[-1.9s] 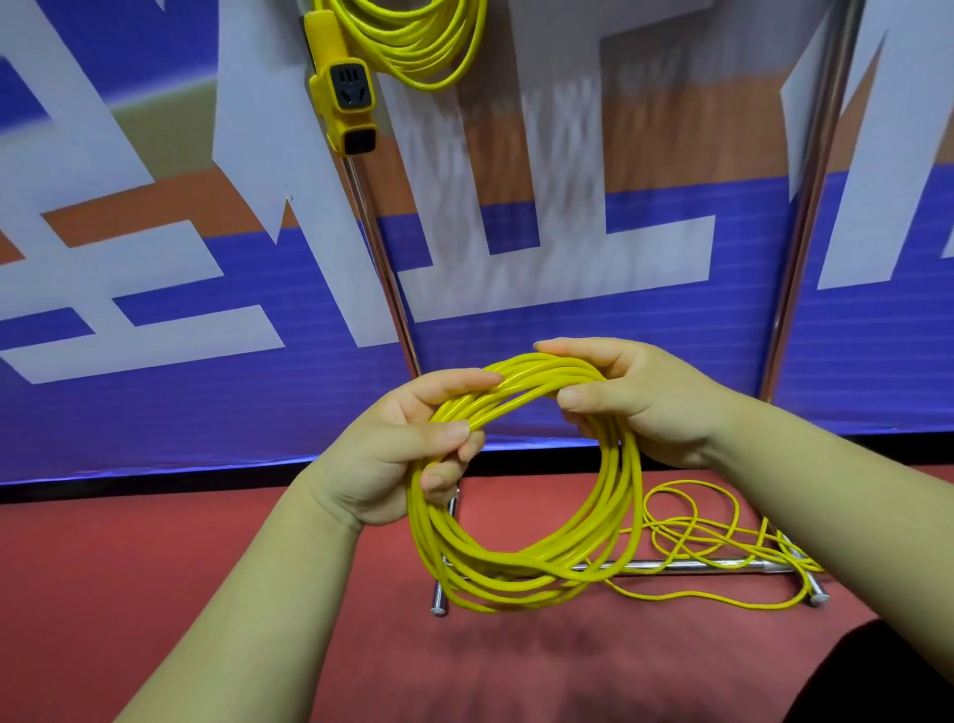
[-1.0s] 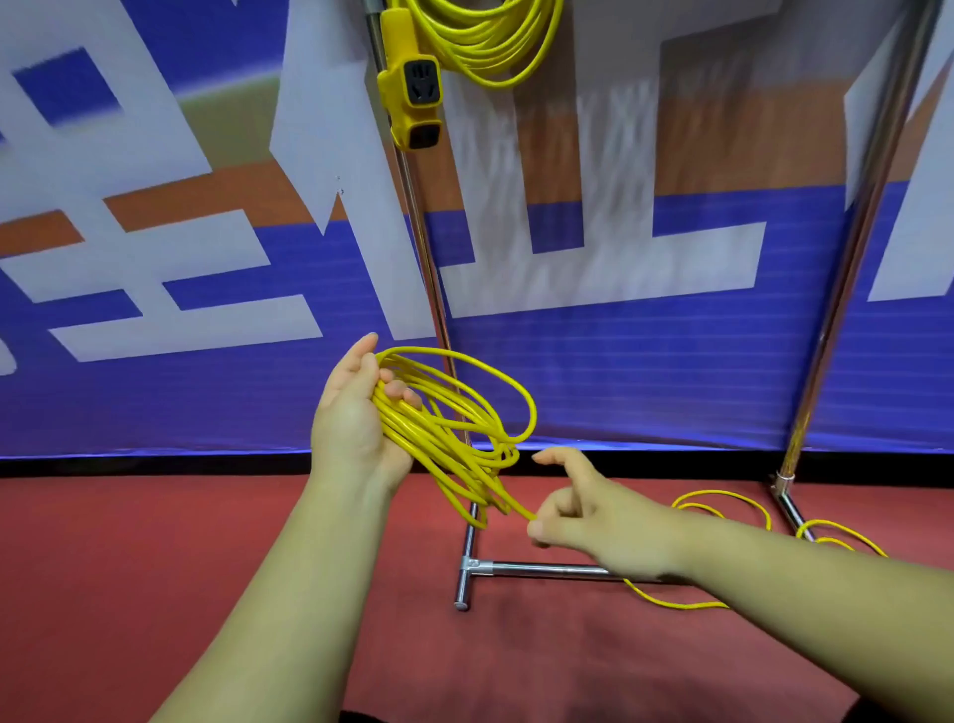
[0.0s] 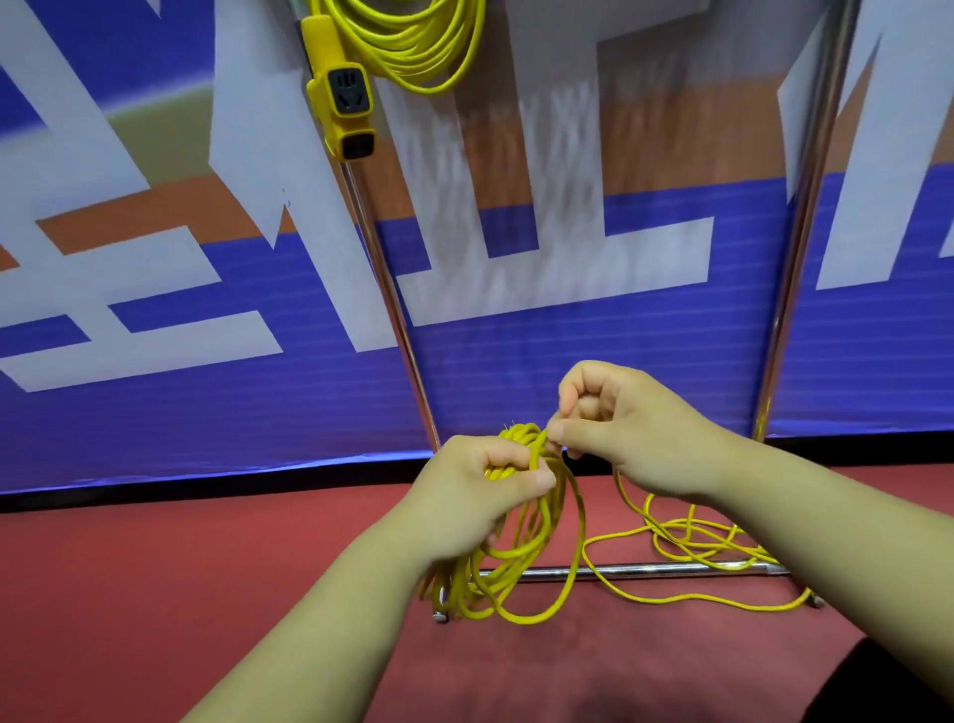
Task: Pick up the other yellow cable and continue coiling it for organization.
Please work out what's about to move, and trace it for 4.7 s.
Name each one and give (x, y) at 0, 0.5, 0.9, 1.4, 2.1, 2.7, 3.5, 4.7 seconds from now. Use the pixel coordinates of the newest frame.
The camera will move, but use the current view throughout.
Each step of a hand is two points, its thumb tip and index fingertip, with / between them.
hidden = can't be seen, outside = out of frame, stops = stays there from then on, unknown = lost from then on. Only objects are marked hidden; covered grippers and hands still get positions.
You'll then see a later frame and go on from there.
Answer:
yellow extension cable: (507, 529) (406, 462) (393, 491) (468, 506) (539, 487) (523, 490) (544, 505) (551, 458)
left hand: (552, 470)/(550, 480) (358, 370)/(371, 382) (366, 405)/(368, 383) (471, 436)/(479, 393) (546, 436)/(515, 370) (525, 433)/(533, 419) (487, 466)/(512, 390) (468, 424)/(481, 350)
right hand: (550, 427)/(566, 417) (619, 464)/(621, 454) (599, 453)/(591, 452) (564, 416)/(551, 408) (556, 375)/(560, 356) (558, 400)/(562, 376) (544, 421)/(533, 366) (591, 363)/(570, 310)

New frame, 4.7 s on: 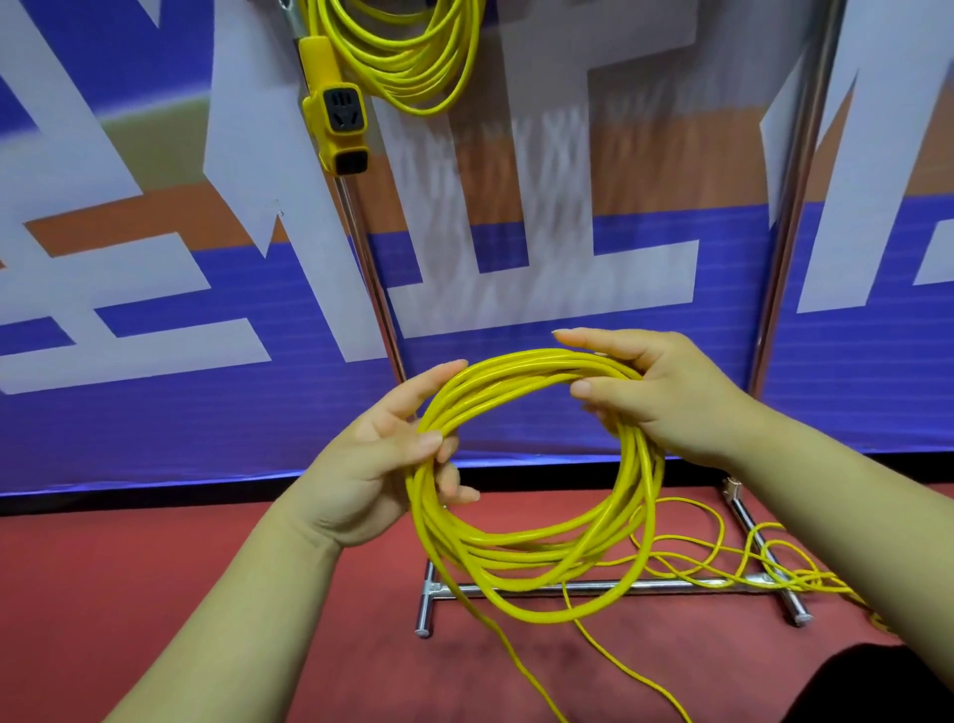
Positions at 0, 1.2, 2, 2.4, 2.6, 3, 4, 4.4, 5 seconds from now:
yellow extension cable: (534, 477) (528, 449) (415, 464) (400, 466) (395, 468) (391, 472) (364, 479) (409, 515) (449, 504)
left hand: (452, 443)/(468, 368) (461, 440)/(475, 346) (380, 381)/(376, 361) (359, 383)/(350, 361) (339, 382)/(333, 361) (346, 381)/(332, 363) (304, 394)/(305, 377) (446, 452)/(455, 432) (445, 421)/(455, 430)
right hand: (575, 384)/(555, 332) (603, 361)/(575, 348) (489, 507)/(519, 486) (452, 471)/(440, 430) (417, 508)/(426, 418) (413, 515)/(425, 426) (478, 542)/(469, 477) (529, 448)/(530, 434) (560, 460)/(581, 450)

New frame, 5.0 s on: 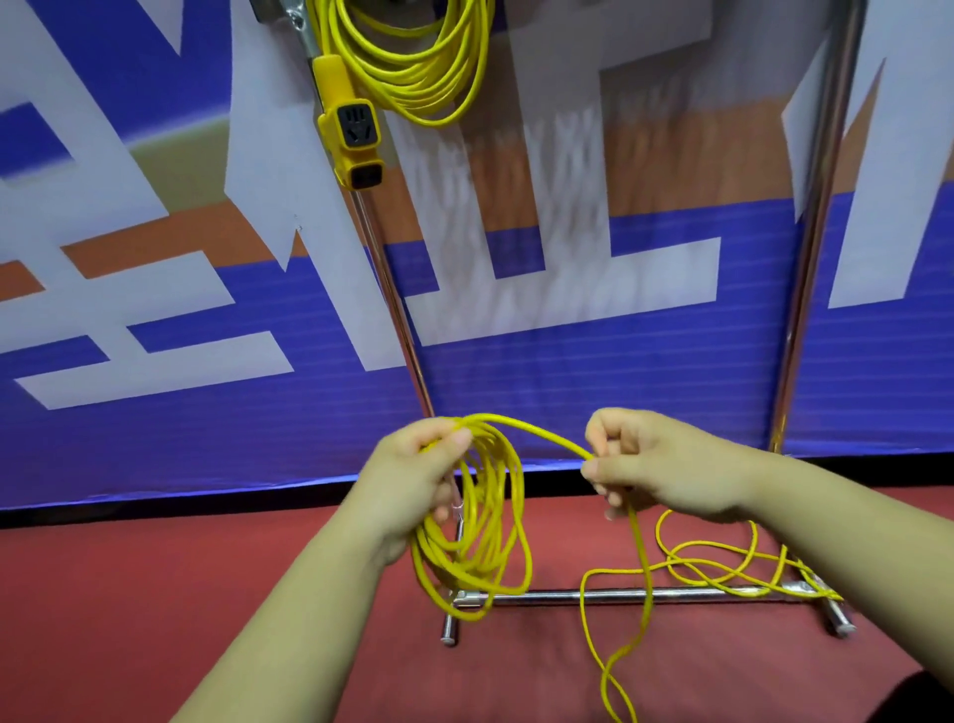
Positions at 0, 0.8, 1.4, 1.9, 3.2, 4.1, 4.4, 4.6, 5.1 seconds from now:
yellow extension cable: (471, 514) (377, 517) (472, 529) (531, 522) (508, 519) (452, 475) (408, 493) (386, 516) (494, 551)
left hand: (465, 430)/(475, 440) (367, 440)/(370, 421) (482, 466)/(481, 425) (541, 463)/(515, 399) (520, 473)/(524, 408) (420, 392)/(421, 371) (366, 409)/(366, 397) (380, 430)/(383, 417) (527, 472)/(535, 472)
right hand: (583, 468)/(604, 458) (611, 502)/(604, 505) (568, 449)/(564, 430) (565, 425)/(563, 410) (556, 438)/(567, 422) (523, 576)/(532, 548) (566, 560)/(581, 532) (587, 514)/(577, 509) (554, 451)/(563, 445)

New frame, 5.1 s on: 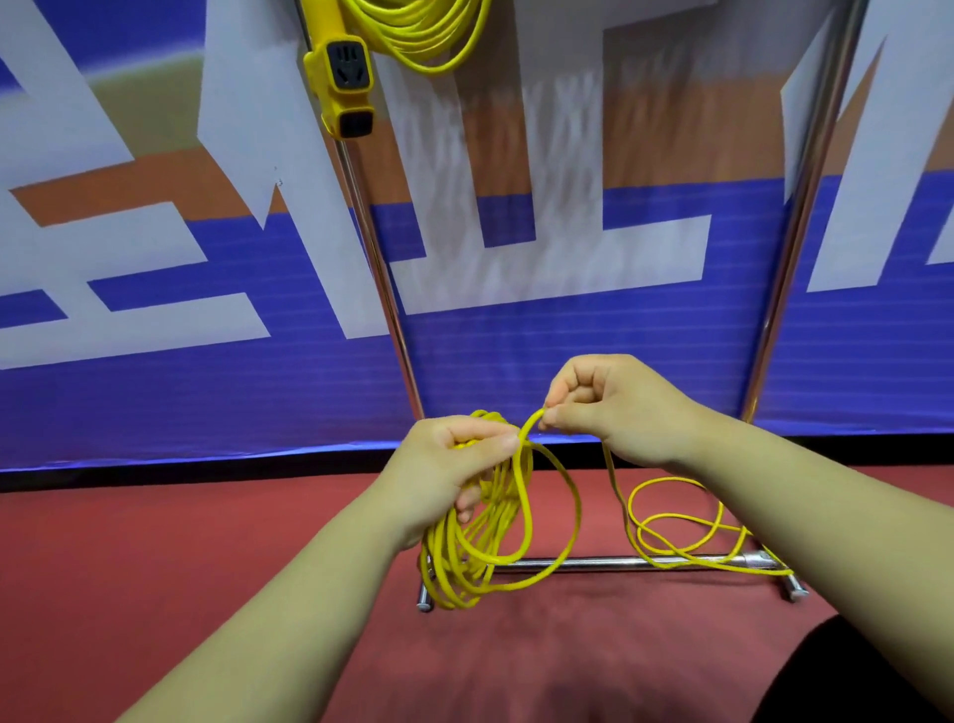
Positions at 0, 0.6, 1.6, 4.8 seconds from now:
yellow extension cable: (480, 514) (434, 430) (478, 482) (537, 458)
left hand: (516, 438)/(523, 438) (388, 348)/(394, 358) (490, 422)/(491, 391) (500, 428)/(517, 370)
right hand: (543, 418)/(552, 411) (619, 448)/(623, 439) (565, 437)/(564, 419) (570, 391)/(557, 347)

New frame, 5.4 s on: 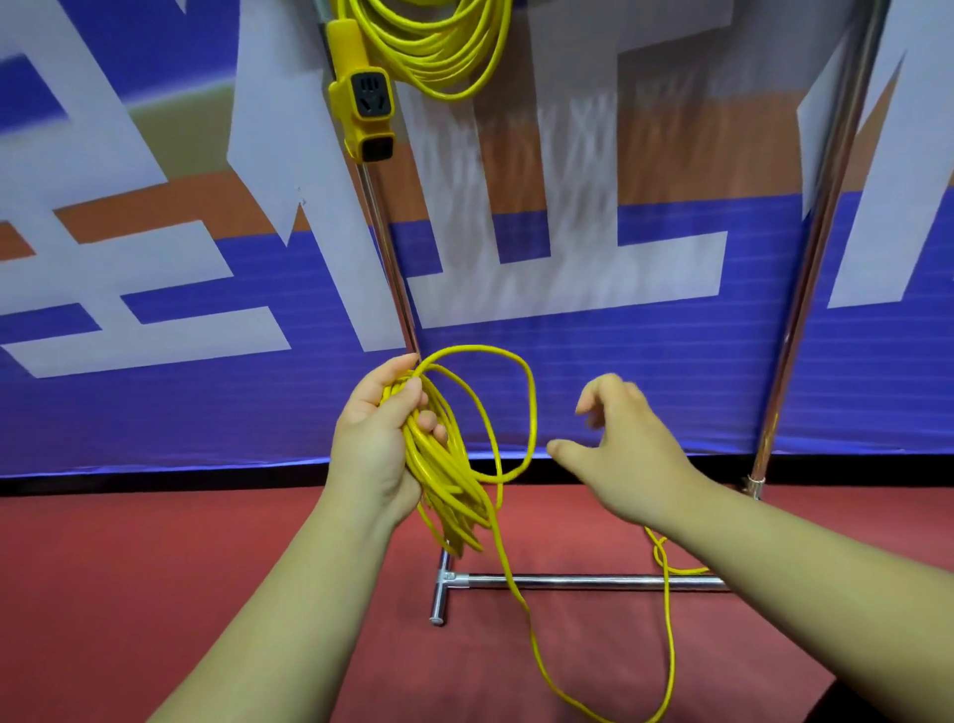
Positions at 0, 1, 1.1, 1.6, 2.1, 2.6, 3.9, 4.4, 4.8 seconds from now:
yellow extension cable: (450, 459) (415, 516) (438, 523) (472, 503) (398, 455) (398, 475) (516, 490) (526, 492) (534, 494)
left hand: (419, 384)/(420, 357) (456, 437)/(461, 426) (487, 454)/(489, 441) (472, 418)/(483, 439) (351, 374)/(367, 384) (389, 403)/(388, 378) (536, 439)/(536, 395) unknown
right hand: (547, 450)/(581, 420) (536, 448)/(547, 444) (538, 443)/(548, 440) (577, 441)/(594, 429) (636, 503)/(631, 489) (593, 485)/(598, 479) (581, 422)/(570, 415) unknown

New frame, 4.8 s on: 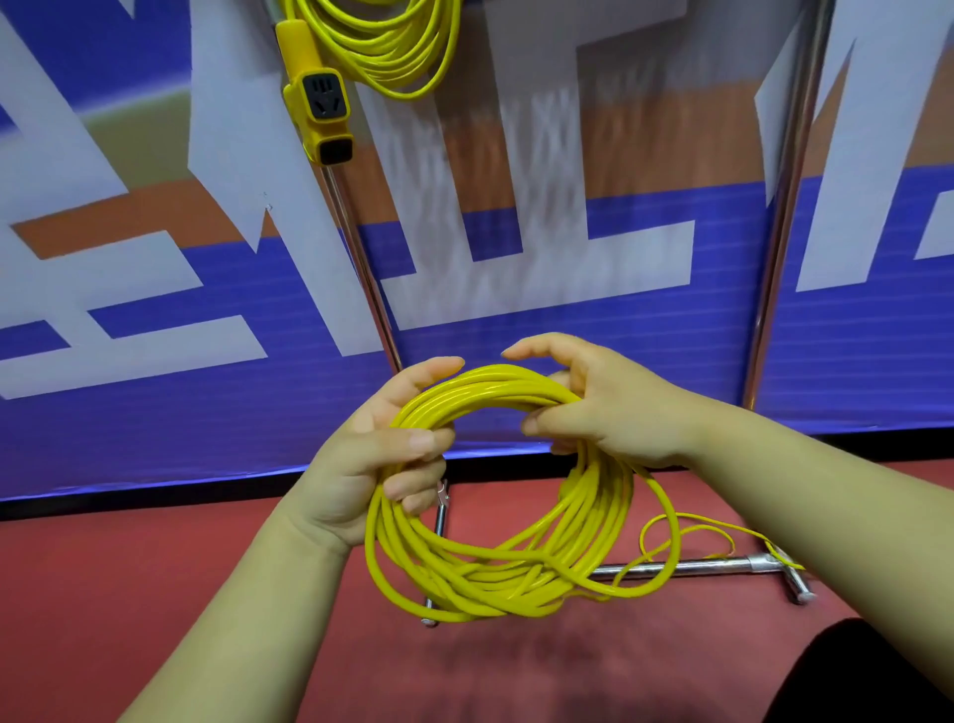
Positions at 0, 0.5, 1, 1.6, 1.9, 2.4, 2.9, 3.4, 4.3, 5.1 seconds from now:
yellow extension cable: (504, 492) (534, 458) (520, 450) (514, 451) (505, 448) (469, 449) (397, 476) (392, 477) (367, 469) (483, 546)
right hand: (522, 430)/(501, 362) (545, 379)/(545, 321) (572, 394)/(539, 302) (575, 363)/(535, 343) (553, 360)/(528, 333) (534, 384)/(523, 344) (469, 528)/(477, 500) (464, 580)/(480, 552) (535, 486)/(565, 482) (554, 403)/(565, 395)

